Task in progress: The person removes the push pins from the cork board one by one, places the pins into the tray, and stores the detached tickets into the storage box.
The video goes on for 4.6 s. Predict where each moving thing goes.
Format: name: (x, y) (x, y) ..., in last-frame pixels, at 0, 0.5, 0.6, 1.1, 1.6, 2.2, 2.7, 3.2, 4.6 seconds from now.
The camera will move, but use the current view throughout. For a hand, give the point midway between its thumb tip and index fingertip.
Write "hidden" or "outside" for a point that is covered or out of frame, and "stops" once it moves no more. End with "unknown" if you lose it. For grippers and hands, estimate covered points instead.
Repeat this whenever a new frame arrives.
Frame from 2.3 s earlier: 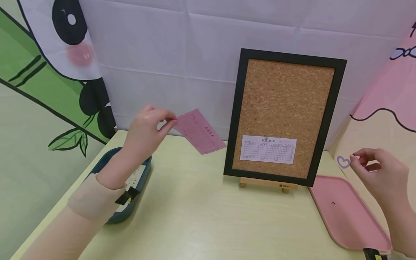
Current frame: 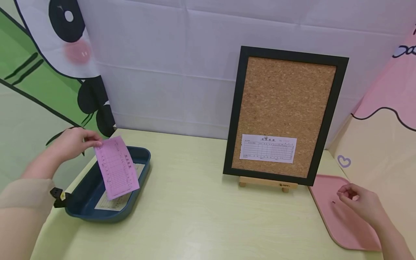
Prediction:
pink paper ticket: (117, 168) (114, 175) (115, 176) (119, 180) (121, 185) (121, 187) stops
small dark push pin: (338, 193) (334, 194) (333, 194) (328, 191) (326, 193) (325, 196) stops
left hand: (98, 145) (100, 151) (101, 152) (109, 157) (114, 162) (117, 160) (122, 151) (130, 143) (160, 146)
right hand: (332, 193) (328, 195) (328, 194) (322, 192) (319, 194) (319, 196) (322, 192) (325, 185) (317, 171)

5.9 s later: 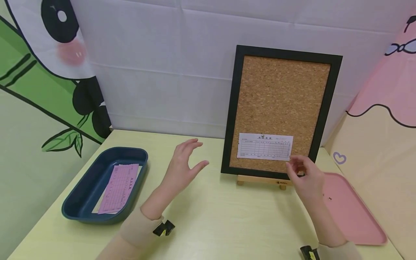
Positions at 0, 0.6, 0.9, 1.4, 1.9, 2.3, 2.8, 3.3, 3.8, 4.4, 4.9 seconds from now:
left hand: (199, 154) (215, 155) (220, 153) (230, 147) (234, 141) (236, 139) (238, 141) (236, 144) stops
right hand: (282, 161) (270, 157) (266, 154) (259, 147) (258, 141) (256, 139) stops

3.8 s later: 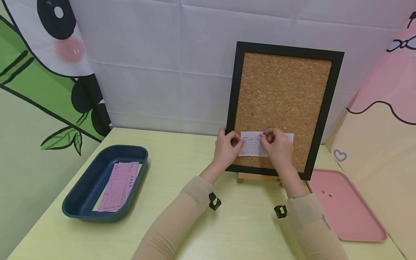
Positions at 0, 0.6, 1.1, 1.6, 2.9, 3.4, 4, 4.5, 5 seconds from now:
white paper ticket: (265, 144) (265, 144) (265, 144) (265, 144) (253, 145) (250, 145) (243, 150) (235, 148) (215, 145)
small dark push pin: (264, 133) (264, 133) (264, 133) (265, 134) (279, 145) (290, 146) (306, 146) (318, 147) (332, 151)
left hand: (236, 141) (235, 141) (236, 141) (235, 141) (226, 144) (223, 144) (216, 143) (204, 137) (184, 130)
right hand: (258, 135) (259, 135) (258, 135) (259, 136) (274, 146) (285, 148) (300, 148) (314, 149) (328, 152)

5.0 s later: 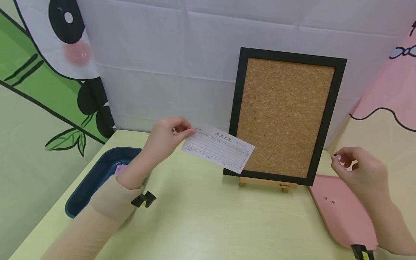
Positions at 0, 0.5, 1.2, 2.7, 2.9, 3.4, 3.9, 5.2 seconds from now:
white paper ticket: (218, 148) (195, 145) (167, 147) (119, 166) (116, 168) (110, 175) (116, 179) (123, 186)
small dark push pin: (335, 155) (343, 159) (346, 165) (345, 174) (344, 177) (343, 182) (340, 190) (333, 198)
left hand: (188, 133) (164, 129) (139, 129) (103, 139) (101, 141) (103, 147) (107, 155) (124, 164)
right hand: (330, 157) (337, 162) (341, 167) (340, 177) (340, 179) (337, 183) (333, 192) (326, 199)

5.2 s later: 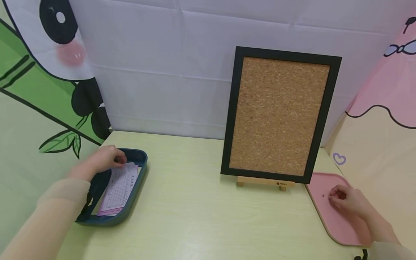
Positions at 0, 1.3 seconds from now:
left hand: (121, 165) (124, 148)
right hand: (323, 197) (326, 184)

